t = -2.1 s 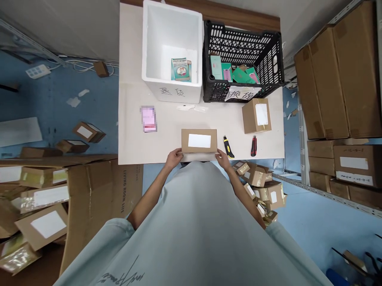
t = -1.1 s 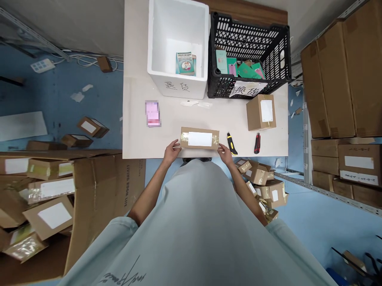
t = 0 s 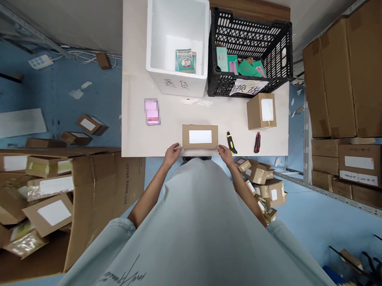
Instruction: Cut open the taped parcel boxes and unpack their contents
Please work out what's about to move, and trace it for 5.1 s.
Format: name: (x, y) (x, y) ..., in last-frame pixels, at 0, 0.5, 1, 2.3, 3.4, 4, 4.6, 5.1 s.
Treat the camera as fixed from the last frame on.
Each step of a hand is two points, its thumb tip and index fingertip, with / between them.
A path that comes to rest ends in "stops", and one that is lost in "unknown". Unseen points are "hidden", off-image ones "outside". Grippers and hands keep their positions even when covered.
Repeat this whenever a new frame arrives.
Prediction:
long taped cardboard box: (200, 137) (211, 136) (199, 138) (200, 139) (192, 141) (199, 139) stops
squat cardboard box with white label: (261, 111) (261, 111) (261, 111) (261, 111) (261, 111) (263, 111) (246, 108) (242, 107)
left hand: (182, 147)/(181, 144) (204, 155)/(205, 147) (187, 147)/(184, 146) (186, 147)/(185, 148) (175, 141)/(174, 136) (245, 132)/(247, 127) (235, 128)/(235, 124) (186, 130)/(184, 124)
right hand: (216, 145)/(216, 146) (227, 144)/(224, 149) (216, 145)/(216, 149) (214, 151)/(214, 145) (215, 143)/(216, 142) (256, 127)/(269, 121) (240, 123)/(253, 114) (230, 138)/(238, 135)

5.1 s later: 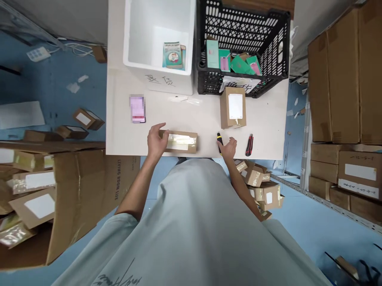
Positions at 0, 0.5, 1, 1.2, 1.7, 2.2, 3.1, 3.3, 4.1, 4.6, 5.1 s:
long taped cardboard box: (180, 142) (172, 143) (172, 145) (172, 144) (173, 144) (172, 144) (174, 142) (175, 143) (177, 142) (168, 143) (180, 137)
yellow and black utility knife: (220, 142) (214, 145) (180, 146) (172, 148) (166, 146) (165, 146) (171, 143) (187, 144) (209, 144) (210, 145) (199, 136)
left hand: (168, 131)/(166, 124) (156, 144)/(158, 137) (159, 146)/(163, 139) (160, 146)/(163, 140) (162, 146)/(164, 139) (160, 146)/(164, 139) (159, 144)/(161, 138) (159, 144)/(160, 137) (158, 144)/(159, 138) (146, 143)/(144, 138) (166, 142)/(164, 138)
right hand: (220, 140)/(229, 136) (214, 144)/(215, 143) (176, 149)/(183, 147) (169, 151)/(175, 148) (167, 150)/(173, 145) (166, 149)/(172, 145) (180, 145)/(180, 143) (197, 146)/(193, 144) (212, 147)/(211, 143) (207, 142)/(207, 143) (195, 140)/(197, 137)

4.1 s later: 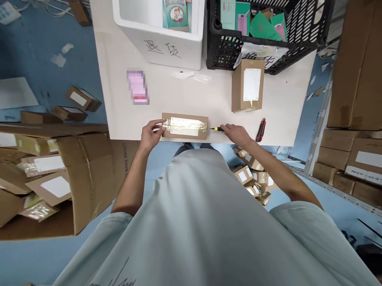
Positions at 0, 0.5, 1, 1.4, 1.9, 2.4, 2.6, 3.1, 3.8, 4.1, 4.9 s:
long taped cardboard box: (185, 126) (174, 127) (190, 121) (200, 124) (201, 124) (200, 124) (200, 124) (202, 126) (200, 122) stops
yellow and black utility knife: (219, 129) (220, 130) (212, 120) (211, 122) (196, 135) (193, 135) (190, 134) (194, 149) (222, 129) (221, 125) (223, 137)
left hand: (165, 128)/(165, 121) (151, 127)/(149, 121) (173, 126)/(170, 121) (181, 119)/(182, 119) (187, 118)/(185, 115) (187, 117)/(185, 116) (186, 116)/(185, 116) (186, 119)/(185, 118) (214, 127)/(216, 120) (216, 128)/(217, 118) (212, 127)/(215, 120)
right hand: (223, 132)/(221, 128) (218, 127)/(216, 128) (208, 125)/(207, 121) (212, 127)/(212, 120) (195, 140)/(198, 130) (190, 140)/(195, 132) (187, 139)/(194, 131) (193, 157)/(199, 147) (222, 134)/(223, 127) (214, 130)/(222, 119) (223, 141)/(228, 133)

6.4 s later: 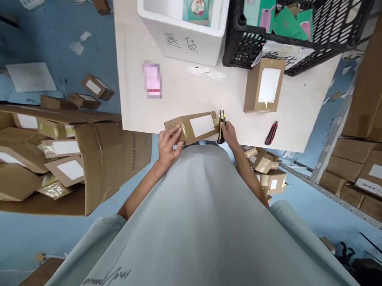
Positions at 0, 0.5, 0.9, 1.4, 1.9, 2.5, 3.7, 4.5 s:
long taped cardboard box: (192, 128) (214, 125) (213, 128) (213, 127) (212, 126) (214, 125) (210, 124) (216, 125)
yellow and black utility knife: (221, 127) (239, 132) (219, 130) (206, 127) (206, 128) (205, 125) (246, 131) (231, 130)
left hand: (183, 142)/(182, 128) (195, 128)/(196, 122) (196, 128)/(197, 120) (197, 127)/(198, 119) (196, 127)/(198, 120) (197, 127)/(197, 119) (194, 125)/(190, 117) (201, 127)/(199, 122)
right hand: (221, 119)/(220, 125) (239, 130)/(237, 132) (220, 134)/(221, 128) (206, 131)/(210, 127) (205, 130)/(210, 127) (211, 128)/(210, 126) (243, 134)/(242, 131) (228, 134)/(229, 129)

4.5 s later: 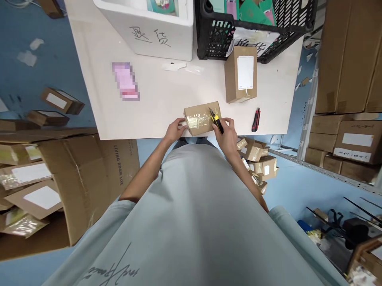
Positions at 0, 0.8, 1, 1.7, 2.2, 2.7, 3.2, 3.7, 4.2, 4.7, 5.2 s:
long taped cardboard box: (202, 118) (199, 118) (200, 118) (201, 121) (201, 120) (200, 117) (198, 116) (198, 118) (199, 118) (200, 120) (184, 122)
yellow and black utility knife: (217, 121) (187, 132) (185, 133) (184, 136) (188, 137) (224, 131) (223, 119) (223, 123) (226, 132) (226, 130) (234, 117)
left hand: (187, 124)/(185, 119) (187, 112)/(185, 110) (187, 112)/(185, 110) (186, 114)/(186, 112) (186, 114)/(184, 112) (202, 117)/(205, 110) (211, 122)/(216, 116) (213, 123)/(217, 118) (212, 123)/(215, 117) (212, 124)/(216, 118) (180, 133)/(180, 123)
right hand: (215, 124)/(215, 120) (190, 134)/(192, 125) (189, 134)/(191, 126) (189, 140)/(193, 134) (191, 143)/(194, 136) (219, 135)/(220, 128) (219, 124)/(220, 117) (219, 130)/(222, 122) (220, 136)/(223, 127) (221, 135)/(224, 127) (231, 120)/(235, 114)

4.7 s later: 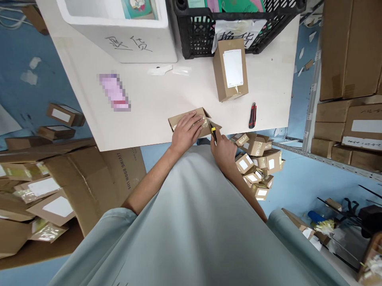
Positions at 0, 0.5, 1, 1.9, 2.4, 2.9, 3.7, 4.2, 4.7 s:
long taped cardboard box: (190, 125) (174, 128) (166, 131) (189, 119) (191, 120) (192, 121) (190, 124) (187, 126) (192, 124)
yellow and black utility knife: (214, 134) (226, 117) (219, 119) stops
item in white wrapping: hidden hidden hidden hidden (196, 121) (196, 121) (196, 121) (198, 123) (188, 119)
left hand: (203, 127)/(207, 121) (171, 141)/(171, 129) (141, 146)/(146, 135) (166, 126)/(168, 126) (175, 142)/(172, 138) (184, 138)/(193, 128) (187, 133)/(178, 122) (201, 125)/(193, 127) (178, 124)/(173, 133)
right hand: (213, 138)/(216, 128) (225, 120)/(230, 112) (199, 114)/(195, 122) (209, 117)/(209, 110) (207, 96)/(210, 95) (195, 113)/(203, 100) (209, 130)/(208, 121) (205, 138)/(206, 118) (206, 130)/(210, 111)

